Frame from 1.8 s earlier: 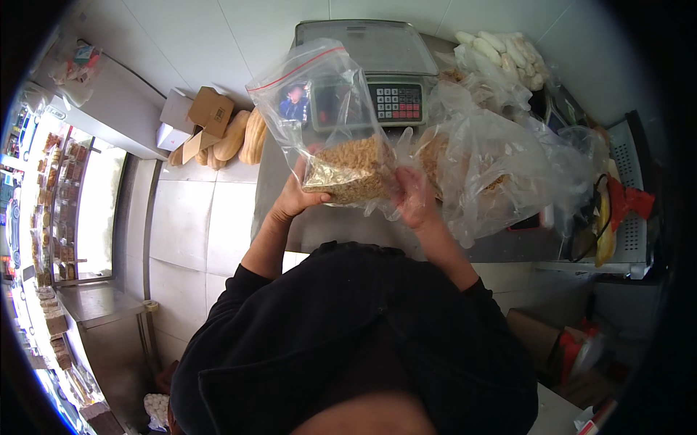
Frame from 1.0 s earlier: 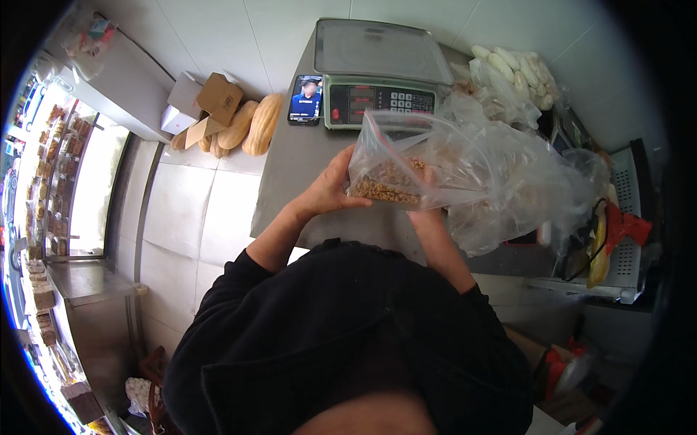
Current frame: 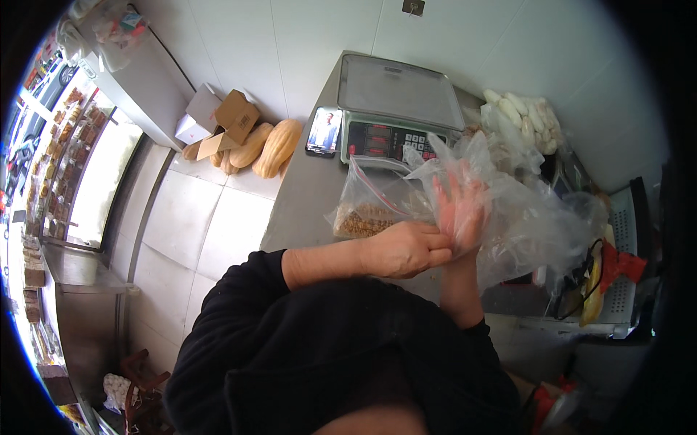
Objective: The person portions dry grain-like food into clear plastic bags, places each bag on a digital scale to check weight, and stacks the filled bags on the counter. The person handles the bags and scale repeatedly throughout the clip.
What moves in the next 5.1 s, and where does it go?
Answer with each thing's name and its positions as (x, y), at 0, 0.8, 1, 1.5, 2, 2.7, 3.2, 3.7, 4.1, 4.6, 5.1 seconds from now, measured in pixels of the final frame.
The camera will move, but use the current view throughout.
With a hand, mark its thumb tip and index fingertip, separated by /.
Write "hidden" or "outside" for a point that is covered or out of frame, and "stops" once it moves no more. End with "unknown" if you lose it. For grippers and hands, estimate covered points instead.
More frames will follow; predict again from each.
clear zip bag of peanut brittle: (376, 204) (380, 211) (383, 206) (383, 203) (389, 211) (416, 211) (412, 200) (405, 213) (414, 215) (412, 223) (416, 226)
left hand: (433, 264)/(441, 256) (344, 215)/(353, 209) (348, 197)/(352, 196) (353, 194)/(357, 190) (374, 203)/(375, 199) (396, 201)/(405, 177) (382, 182)/(361, 148) (368, 167)/(364, 167) (378, 209)/(371, 193) (384, 197)/(390, 182) (400, 209)/(385, 191)
right hand: (480, 203)/(473, 164) (438, 221)/(429, 210) (441, 204)/(436, 205) (430, 212)/(423, 209) (390, 208)/(389, 200) (374, 205)/(379, 183) (383, 177)/(395, 157) (380, 192)/(395, 175) (389, 189)/(407, 178) (389, 189)/(403, 178) (395, 189)/(394, 177)

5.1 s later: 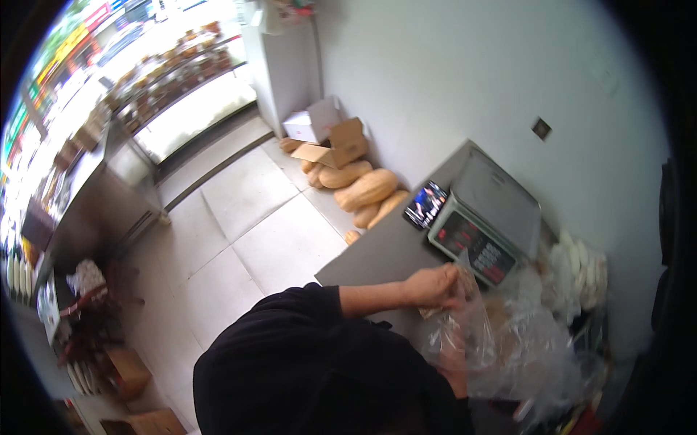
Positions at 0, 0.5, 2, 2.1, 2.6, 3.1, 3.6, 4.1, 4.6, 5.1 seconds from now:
clear zip bag of peanut brittle: (457, 321) (457, 315) (469, 301) (465, 302) (462, 307) (473, 303) (463, 310) (477, 315) (470, 320) (462, 315)
left hand: (453, 301)/(449, 280) (452, 307)/(452, 303) (446, 318)/(452, 298) (444, 311)/(448, 287) (432, 331)/(426, 331) (424, 304)/(421, 305) (456, 297)/(468, 260) (438, 333)/(461, 322) (446, 330)/(471, 300) (460, 309)/(461, 269)
right hand: (457, 282)/(460, 272) (464, 286)/(467, 281) (486, 286)/(481, 273) (488, 289)/(482, 275) (493, 292)/(485, 275) (494, 290)/(491, 275) (486, 296)/(480, 278) (500, 315)/(486, 286) (500, 320)/(486, 293) (472, 311)/(471, 280)

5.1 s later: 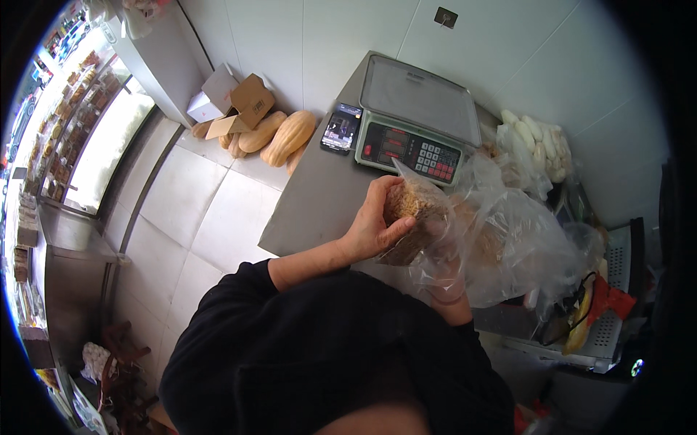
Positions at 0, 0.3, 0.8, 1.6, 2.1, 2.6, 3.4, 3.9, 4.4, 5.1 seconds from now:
clear zip bag of peanut brittle: (419, 228) (419, 223) (399, 215) (382, 217) (386, 216) (396, 227) (391, 219) (384, 216) stops
left hand: (414, 223)/(398, 180) (408, 218)/(397, 174) (361, 187)/(365, 169) (342, 186)/(358, 179) (374, 210)/(392, 200) (358, 237)/(383, 232) (354, 209)/(361, 202) (361, 220)/(366, 207) (437, 277)/(442, 271) (331, 197)/(330, 195)
right hand: (426, 221)/(414, 189) (408, 212)/(408, 183) (441, 198)/(429, 190) (404, 207)/(401, 203) (422, 217)/(412, 207) (438, 224)/(451, 180) (452, 212)/(457, 203) (461, 199)/(459, 182) (504, 212)/(497, 148) (458, 216)/(449, 207)

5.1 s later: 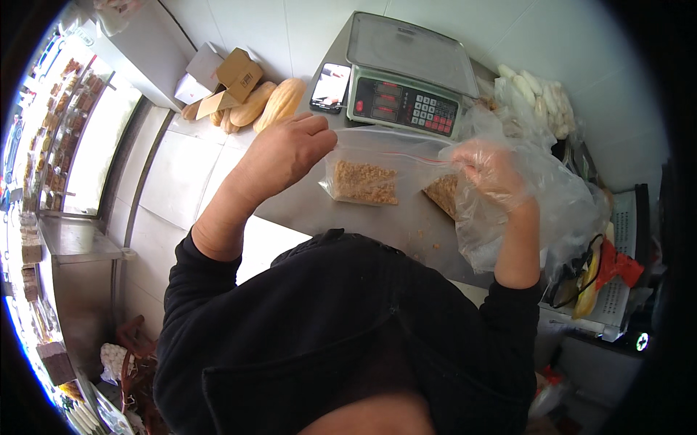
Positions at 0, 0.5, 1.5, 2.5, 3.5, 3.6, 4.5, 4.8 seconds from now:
left hand: (321, 153)/(320, 151) (326, 150)/(329, 148) (359, 178)/(366, 145) (343, 151)/(348, 140) (463, 218)/(477, 215) (466, 223)/(481, 221) (453, 265)/(469, 272) (437, 262)/(434, 262)
right hand: (460, 168)/(450, 159) (461, 177)/(449, 165) (355, 191)/(354, 187) (360, 166)/(361, 156) (492, 198)/(494, 192) (492, 192)/(494, 186) (496, 201)/(492, 195) (494, 204)/(490, 199)

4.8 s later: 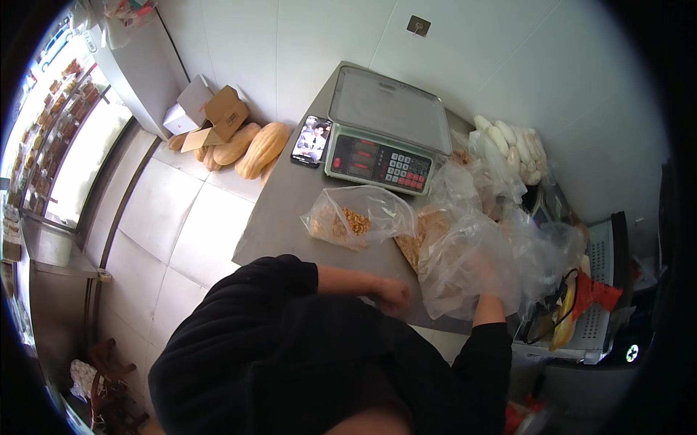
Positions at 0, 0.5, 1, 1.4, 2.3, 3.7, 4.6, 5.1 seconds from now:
left hand: (406, 310)/(403, 309) (442, 285)/(444, 284) (438, 271)/(436, 265) (433, 258)/(435, 253) (429, 248)/(437, 244) (441, 287)/(441, 268) (416, 304)/(416, 303) (425, 257)/(430, 210)
right hand: (463, 254)/(459, 249) (463, 254)/(458, 249) (460, 249)/(455, 244) (457, 250)/(452, 246) (458, 261)/(449, 257) (470, 264)/(464, 256) (485, 248)/(504, 228) (477, 251)/(484, 228)

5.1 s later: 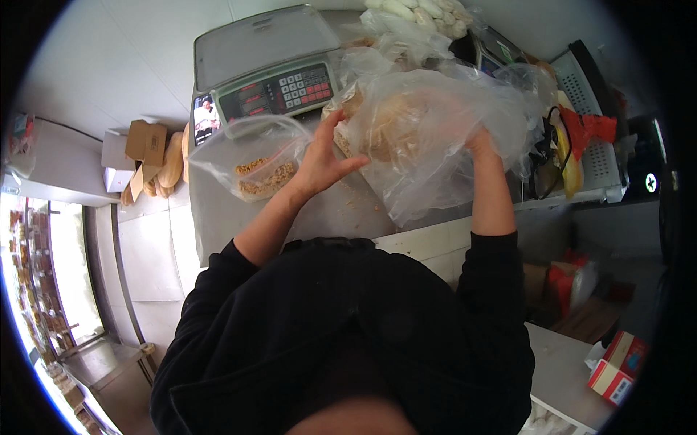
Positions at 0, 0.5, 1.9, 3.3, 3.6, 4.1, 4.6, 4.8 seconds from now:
large plastic bag of peanut brittle: (414, 141) (408, 156) (402, 156) (394, 164) (398, 155) (421, 147) (418, 145) (414, 147)
stack of peanut brittle pieces: hidden hidden hidden hidden (398, 171) (412, 162) (425, 153) (407, 153)
left hand: (363, 161)/(340, 112) (371, 157)/(356, 107) (366, 175)/(370, 150) (364, 184)/(366, 153) (370, 177)/(364, 128) (382, 148)/(386, 120) (361, 155)/(368, 142) (367, 162)/(372, 151)
right hand: (417, 127)/(414, 99) (401, 153)/(390, 118) (388, 181)/(379, 152) (399, 160)/(393, 138) (395, 135)/(393, 117) (412, 152)/(402, 118) (420, 117)/(416, 103) (408, 116)/(406, 104)

